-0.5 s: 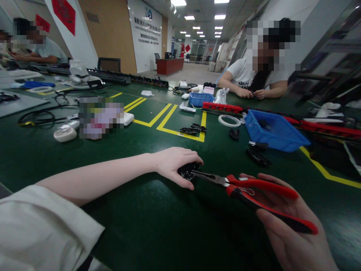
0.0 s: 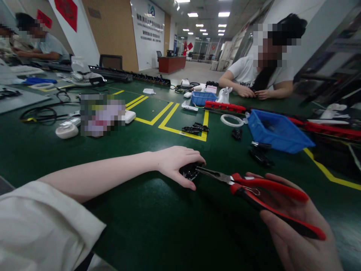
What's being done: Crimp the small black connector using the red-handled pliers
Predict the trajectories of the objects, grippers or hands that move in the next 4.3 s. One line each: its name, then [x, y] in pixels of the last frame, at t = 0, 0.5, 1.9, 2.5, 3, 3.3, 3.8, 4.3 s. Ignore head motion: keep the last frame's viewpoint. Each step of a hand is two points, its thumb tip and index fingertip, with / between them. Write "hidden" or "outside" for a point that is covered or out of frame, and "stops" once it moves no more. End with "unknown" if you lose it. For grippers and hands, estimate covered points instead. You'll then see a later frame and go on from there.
right hand: [253, 204]/[266, 176] [252, 197]/[262, 175] [252, 197]/[262, 177] [251, 205]/[266, 179] [250, 200]/[264, 177] [250, 202]/[264, 178] [252, 197]/[263, 176] [252, 200]/[263, 178]

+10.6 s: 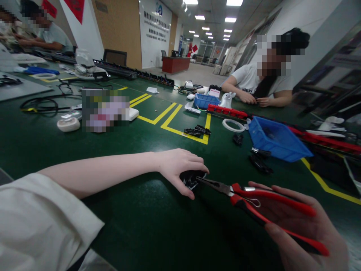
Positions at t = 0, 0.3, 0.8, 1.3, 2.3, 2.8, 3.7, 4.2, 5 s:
small black connector: [191, 179] [190, 180] [191, 180] [190, 180] [202, 201] [201, 200] [201, 203] [200, 201] [199, 199]
left hand: [192, 200]/[209, 175] [192, 201]/[208, 176] [191, 201]/[208, 176] [191, 202]/[208, 177] [213, 231]/[215, 195] [212, 231]/[215, 193] [208, 232]/[216, 195] [208, 229]/[215, 191] [207, 229]/[209, 192]
right hand: [256, 215]/[272, 189] [253, 213]/[269, 188] [256, 212]/[269, 187] [257, 212]/[269, 186] [281, 192]/[269, 187] [276, 194]/[265, 186] [278, 193]/[263, 184] [279, 195]/[262, 184] [275, 195]/[260, 183]

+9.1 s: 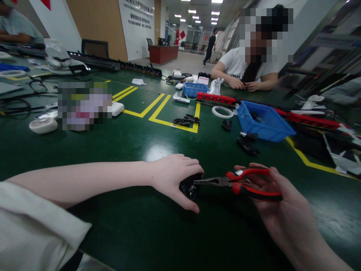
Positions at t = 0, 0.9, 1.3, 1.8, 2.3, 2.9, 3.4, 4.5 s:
red-handled needle-nose pliers: [241, 183] [239, 181] [241, 181] [236, 182] [238, 182] [236, 182] [244, 176] [232, 162]
small black connector: [190, 187] [189, 183] [189, 182] [189, 183] [190, 183] [189, 182] [189, 177] [188, 158]
left hand: [196, 215]/[201, 178] [197, 211]/[199, 175] [197, 210]/[200, 174] [197, 210]/[199, 174] [196, 210]/[200, 175] [196, 209]/[201, 174] [195, 197]/[204, 165] [185, 164]/[192, 164]
right hand: [265, 168]/[252, 164] [259, 167]/[249, 162] [258, 167]/[252, 162] [253, 167]/[249, 164] [258, 164]/[250, 164] [258, 162]/[247, 163] [265, 161]/[257, 160] [235, 170]/[244, 154]

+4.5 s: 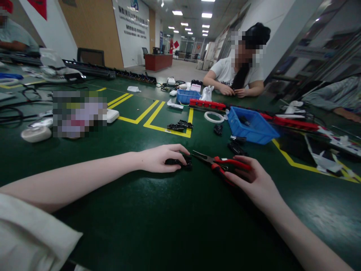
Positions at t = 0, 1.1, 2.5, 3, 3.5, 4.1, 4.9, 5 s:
red-handled needle-nose pliers: [222, 165] [221, 170] [216, 175] [215, 176] [218, 177] [219, 174] [217, 177] [217, 177]
left hand: [178, 168]/[185, 168] [181, 166]/[182, 162] [180, 165]/[182, 161] [180, 164]/[190, 153] [180, 164]/[190, 156] [180, 166]/[181, 161] stops
right hand: [225, 172]/[233, 156] [221, 182]/[222, 161] [218, 187]/[217, 166] [216, 186]/[217, 167] [221, 187]/[220, 167] [221, 184]/[222, 165] [220, 187]/[220, 168] [220, 187]/[219, 169]

